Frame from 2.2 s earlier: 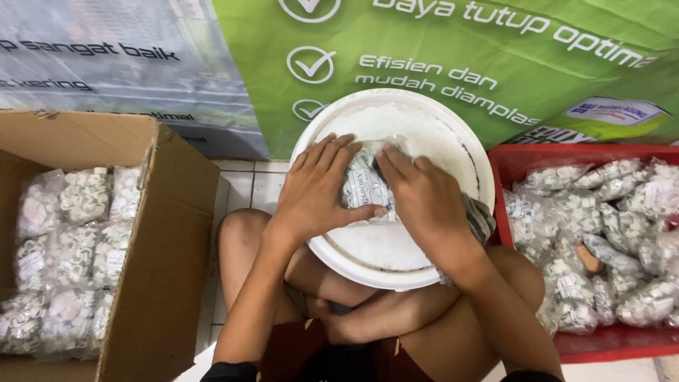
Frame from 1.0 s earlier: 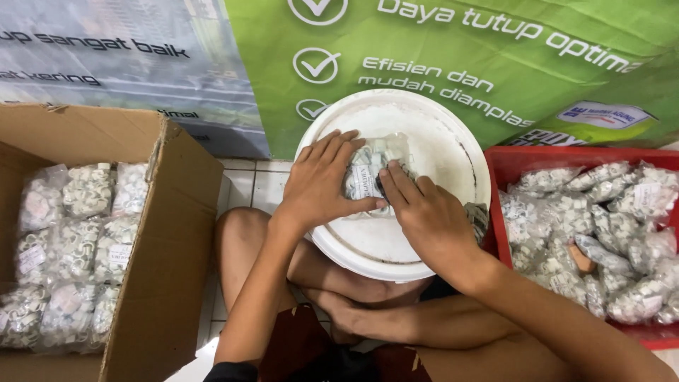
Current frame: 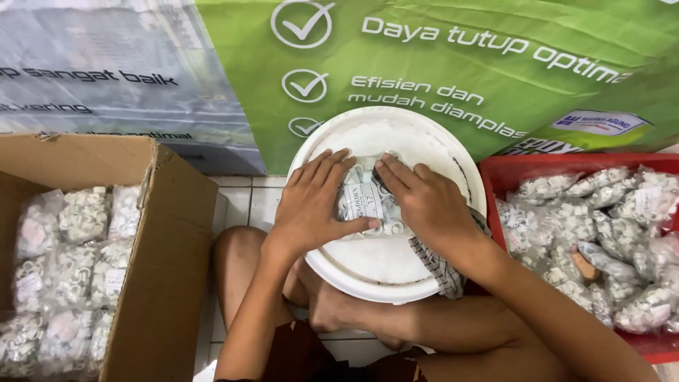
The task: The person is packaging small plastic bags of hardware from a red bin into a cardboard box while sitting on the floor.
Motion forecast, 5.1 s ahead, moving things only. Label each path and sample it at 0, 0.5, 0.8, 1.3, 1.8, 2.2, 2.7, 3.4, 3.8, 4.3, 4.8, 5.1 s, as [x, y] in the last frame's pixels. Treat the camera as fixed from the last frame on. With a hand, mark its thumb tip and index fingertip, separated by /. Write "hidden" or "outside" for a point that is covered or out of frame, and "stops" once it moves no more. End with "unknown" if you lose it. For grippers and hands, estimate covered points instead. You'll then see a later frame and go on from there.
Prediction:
gray checkered cloth: [441, 242] [456, 220] [447, 235] [458, 216] [456, 212] [450, 211] [450, 209] [449, 215] [450, 213] [450, 215] [449, 213] [447, 208]
left hand: [376, 228]/[354, 162] [377, 229]/[354, 161] [379, 229]/[353, 159] [380, 230]/[352, 159] [380, 233]/[350, 159] [381, 231]/[348, 159] [380, 231]/[344, 156] stops
right hand: [405, 186]/[381, 168] [396, 204]/[370, 189] [399, 186]/[375, 173] [381, 190]/[366, 173] [381, 197]/[363, 175] [376, 181]/[360, 166] [372, 186]/[359, 162] [369, 216]/[358, 187] [365, 211]/[352, 185] [368, 205]/[348, 191] [368, 200]/[352, 185] [363, 184]/[352, 171]

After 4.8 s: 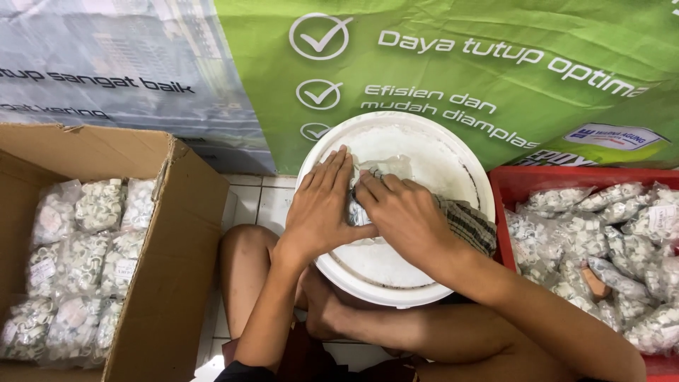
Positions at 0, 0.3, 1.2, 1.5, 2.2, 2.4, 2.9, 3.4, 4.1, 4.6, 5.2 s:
clear labeled bag of white cable clips: [371, 193] [368, 200] [370, 198] [371, 197] [377, 193] [380, 194] [381, 194] [382, 196] stops
left hand: [385, 235]/[349, 160] [389, 235]/[350, 161] [386, 235]/[349, 161] [386, 233]/[348, 160] [380, 237]/[362, 162] [382, 237]/[369, 165] stops
right hand: [377, 204]/[362, 188] [372, 188]/[363, 175] [372, 213]/[356, 189] [372, 197]/[356, 187] [387, 217]/[365, 211] [384, 221]/[365, 206] [388, 224]/[373, 217] [408, 227]/[383, 213] [404, 213]/[380, 205] [416, 219]/[392, 209] [431, 230]/[406, 216]

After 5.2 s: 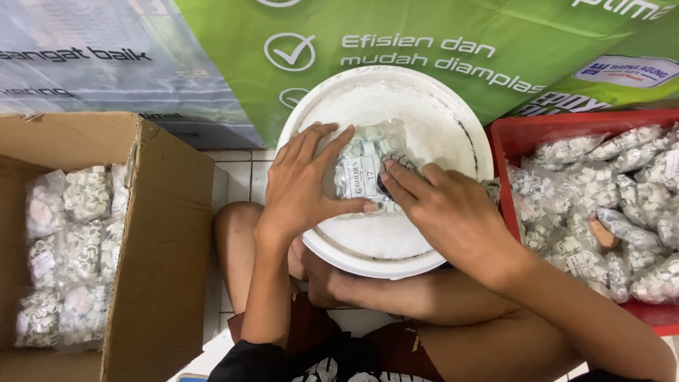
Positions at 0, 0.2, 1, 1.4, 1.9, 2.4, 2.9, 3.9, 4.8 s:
left hand: [371, 211]/[351, 131] [371, 211]/[351, 131] [371, 210]/[349, 130] [372, 210]/[350, 130] [372, 210]/[351, 130] [369, 204]/[344, 127] [370, 208]/[342, 125] stops
right hand: [420, 196]/[392, 183] [418, 190]/[392, 176] [418, 183]/[396, 168] [423, 167]/[400, 149] [421, 179]/[402, 164] [408, 189]/[393, 173] [396, 181]/[385, 170] [410, 187]/[400, 188] [411, 184]/[397, 183]

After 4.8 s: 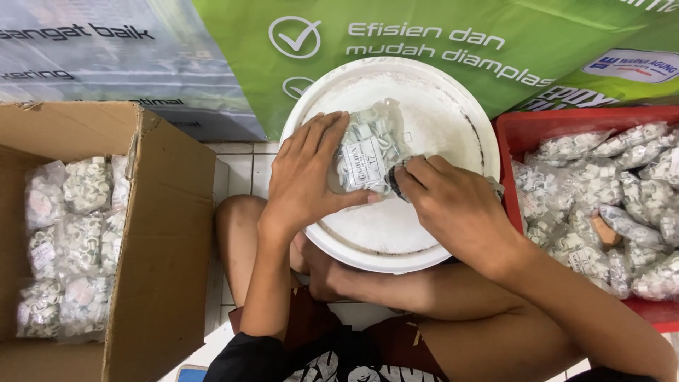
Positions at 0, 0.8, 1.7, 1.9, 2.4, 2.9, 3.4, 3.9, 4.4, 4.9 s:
right hand: [418, 179]/[404, 177] [413, 172]/[397, 171] [412, 174]/[394, 172] [417, 181]/[400, 183] [400, 184]/[385, 183] [384, 169]/[380, 164] [370, 195]/[369, 188] [373, 191]/[364, 185] [363, 182]/[346, 183] [387, 191]/[370, 197]

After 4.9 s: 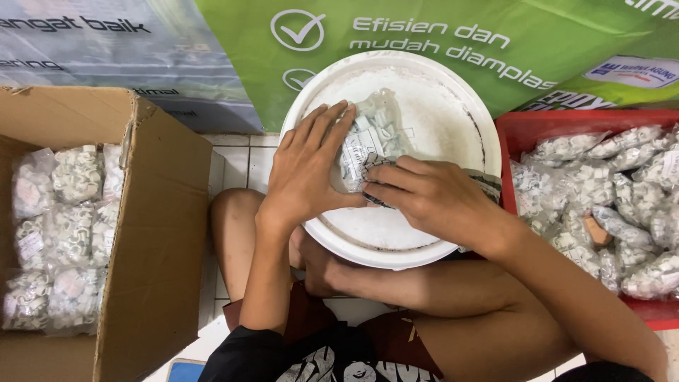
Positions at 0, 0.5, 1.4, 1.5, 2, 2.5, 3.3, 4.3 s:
gray checkered cloth: [443, 189] [446, 204] [447, 205] [445, 201] [438, 186] [440, 178] stops
right hand: [389, 186]/[372, 192] [419, 181]/[401, 193] [428, 173]/[404, 175] [410, 156]/[396, 151] [413, 155]/[394, 146] [418, 169]/[391, 153] [418, 188]/[389, 171] [410, 180]/[383, 161]

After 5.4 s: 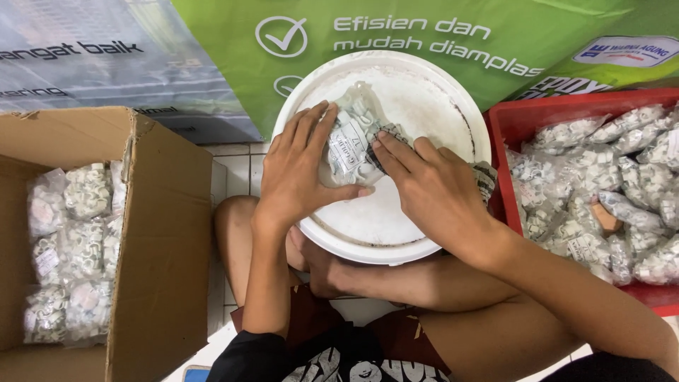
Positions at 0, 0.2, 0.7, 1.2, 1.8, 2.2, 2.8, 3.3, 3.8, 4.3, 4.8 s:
gray checkered cloth: [430, 169] [430, 181] [432, 180] [423, 169] [427, 179] [427, 178] [427, 181] [429, 180] [431, 195] [438, 188] [425, 182]
left hand: [366, 197]/[336, 107] [366, 197]/[335, 107] [364, 197]/[333, 110] [367, 199]/[334, 107] [359, 201]/[334, 109] [361, 204]/[336, 109] [364, 204]/[337, 110] [361, 203]/[338, 112] [363, 202]/[338, 111] [371, 194]/[338, 113] [367, 195]/[345, 118]
right hand: [401, 167]/[379, 152] [398, 191]/[373, 173] [407, 186]/[373, 174] [401, 158]/[383, 152] [383, 197]/[364, 194] [384, 195]/[357, 199] [386, 177]/[363, 185] [368, 193]/[351, 198] [410, 169]/[378, 183] [424, 150]/[395, 151] [410, 161]/[382, 153]

